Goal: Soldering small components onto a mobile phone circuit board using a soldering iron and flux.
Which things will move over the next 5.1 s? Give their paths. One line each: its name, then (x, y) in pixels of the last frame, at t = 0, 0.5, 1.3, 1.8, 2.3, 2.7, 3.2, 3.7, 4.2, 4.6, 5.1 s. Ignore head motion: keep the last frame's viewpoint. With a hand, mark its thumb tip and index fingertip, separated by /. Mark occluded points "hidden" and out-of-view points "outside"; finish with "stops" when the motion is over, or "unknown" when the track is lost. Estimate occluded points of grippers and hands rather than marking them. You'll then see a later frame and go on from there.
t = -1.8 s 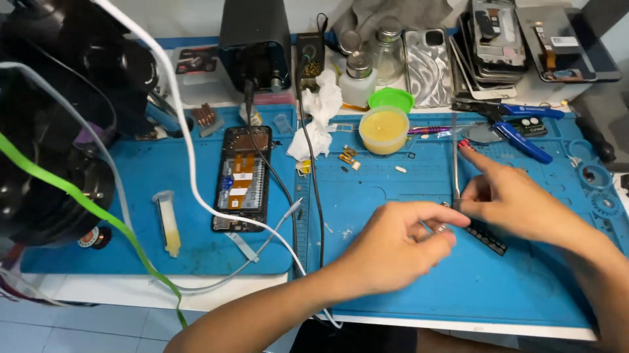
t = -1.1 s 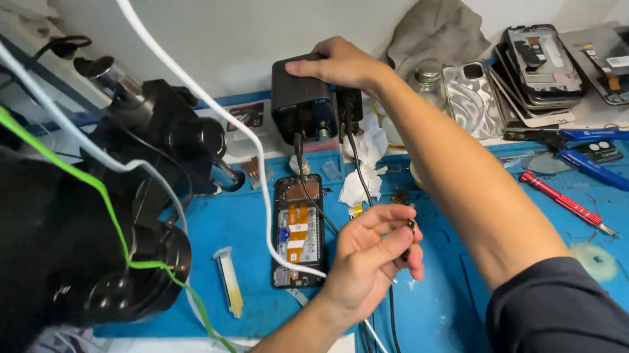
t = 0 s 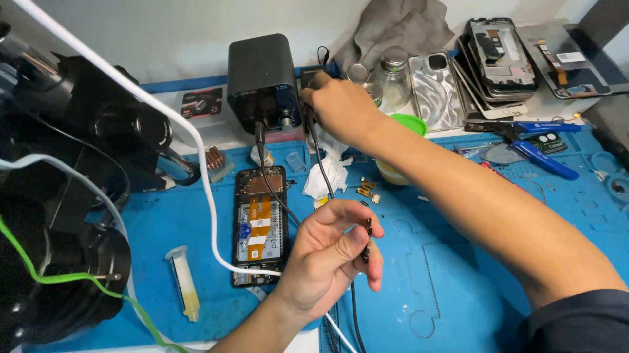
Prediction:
small phone circuit board: (368, 241) (379, 260) (458, 253) (432, 238) (422, 251) (429, 246) stops
soldering iron: (309, 110) (435, 106) (510, 222) (566, 160) (561, 247) (548, 259) (527, 268) (522, 275) (520, 279) (518, 283) (515, 284)
left hand: (364, 231)/(368, 218) (378, 257)/(384, 233) (436, 239)/(440, 242) (428, 249)/(423, 232) (418, 263)/(421, 251) (422, 260)/(424, 253) (427, 260)/(430, 249) (428, 255)/(428, 254) (421, 255)/(425, 257) stops
right hand: (326, 107)/(311, 100) (434, 118)/(414, 109) (483, 258)/(493, 254) outside/(565, 158) (523, 264)/(530, 247) (500, 274)/(507, 259) (477, 273)/(485, 267) (476, 275)/(481, 271) (476, 277)/(486, 276) (476, 279)/(484, 278) (475, 284)/(483, 279)

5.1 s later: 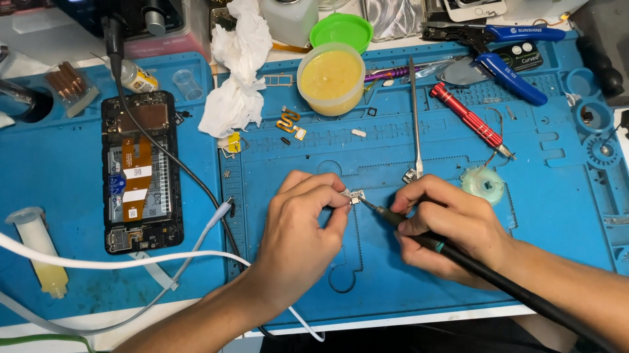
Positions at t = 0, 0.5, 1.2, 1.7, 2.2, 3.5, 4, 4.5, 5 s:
soldering iron: (440, 246) (440, 245) (440, 243) (442, 243) (473, 218) (464, 157) (453, 163) stops
round tub of yellow flux: (331, 78) (331, 78) (331, 78) (331, 78) (331, 78) (359, 119) stops
left hand: (343, 204)/(348, 209) (343, 205)/(346, 211) (343, 205)/(347, 208) (344, 204)/(347, 209) (352, 215)/(348, 202) (342, 160)/(363, 79) stops
right hand: (398, 240)/(410, 233) (398, 236)/(413, 233) (397, 236)/(409, 231) (401, 235)/(409, 232) (422, 204)/(439, 194) (425, 161)/(432, 147) (423, 161)/(424, 151) stops

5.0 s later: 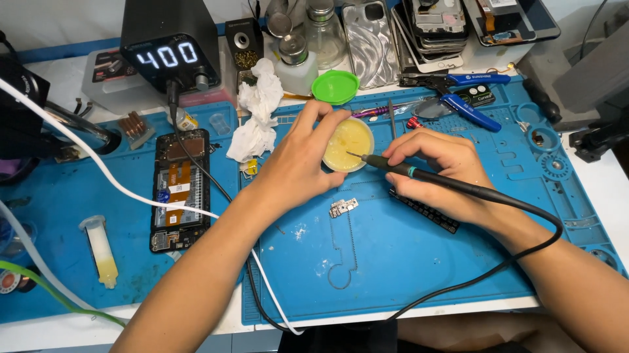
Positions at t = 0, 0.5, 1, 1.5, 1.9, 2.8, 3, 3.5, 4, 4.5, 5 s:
soldering iron: (414, 173) (414, 173) (417, 170) (443, 172) (434, 222) (427, 227) (426, 228) (426, 228) (427, 227) (427, 227) (438, 215)
left hand: (336, 176)/(349, 118) (338, 174)/(349, 117) (340, 173)/(344, 115) (317, 169)/(311, 151) (337, 212)/(337, 194) (343, 219)/(337, 209) (343, 219)/(337, 210) (344, 218)/(334, 217) (344, 219)/(334, 218) (345, 219)/(337, 215) (345, 220)/(341, 205)
right hand: (393, 174)/(393, 167) (392, 176)/(393, 168) (393, 172)/(396, 163) (411, 183)/(418, 168) (404, 227)/(414, 216) (397, 229)/(406, 221) (396, 229)/(406, 222) (395, 228)/(407, 221) (396, 228)/(407, 221) (397, 228)/(408, 221) (408, 215)/(418, 204)

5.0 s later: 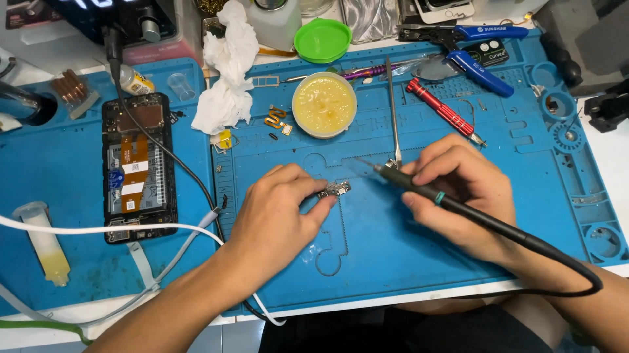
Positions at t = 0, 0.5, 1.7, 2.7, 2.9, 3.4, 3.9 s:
soldering iron: (440, 198) (433, 121) (396, 90) (381, 103) (381, 103) (436, 107) (437, 221)
thin metal spatula: (392, 111) (392, 111) (282, 68) (275, 62) (274, 68) (269, 105) (295, 176)
left hand: (333, 200)/(328, 183) (331, 197)/(327, 176) (304, 85)/(306, 80) (308, 88)/(297, 70) (303, 87)/(292, 70) (312, 133)/(300, 117) (329, 186)/(318, 174)
right hand: (406, 197)/(418, 185) (406, 128)/(415, 124) (368, 100)/(369, 87) (360, 116)/(355, 104) (360, 117)/(355, 105) (408, 115)/(392, 100) (412, 221)/(414, 211)

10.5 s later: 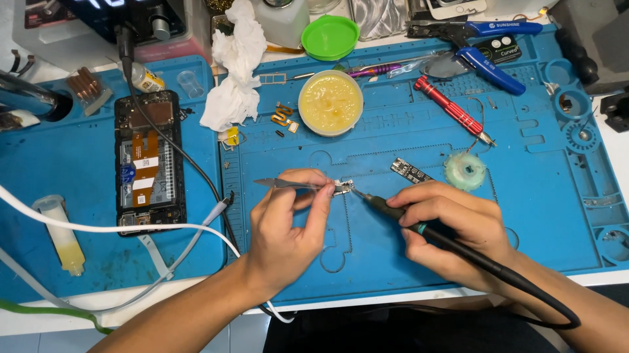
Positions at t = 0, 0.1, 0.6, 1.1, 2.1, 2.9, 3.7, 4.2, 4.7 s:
soldering iron: (422, 228) (420, 226) (424, 228) (422, 228) (425, 232) (381, 205) (362, 189) (373, 175) (390, 180)
thin metal spatula: (296, 184) (296, 185) (292, 187) (290, 186) (283, 184) (290, 163) (281, 164) (253, 155) (259, 160)
left hand: (328, 190)/(324, 183) (328, 190)/(324, 184) (326, 192)/(322, 183) (326, 191)/(322, 183) (321, 190)/(316, 181) (316, 184)/(314, 173) (309, 181)/(305, 174) (286, 164)/(283, 158) (298, 171)/(292, 162)
right hand: (400, 229)/(405, 227) (399, 227)/(403, 225) (403, 227)/(408, 227) (403, 228)/(405, 226) (404, 232)/(408, 230) (376, 218)/(368, 211) (369, 203)/(348, 202) (363, 195)/(360, 192) (361, 215)/(373, 190)

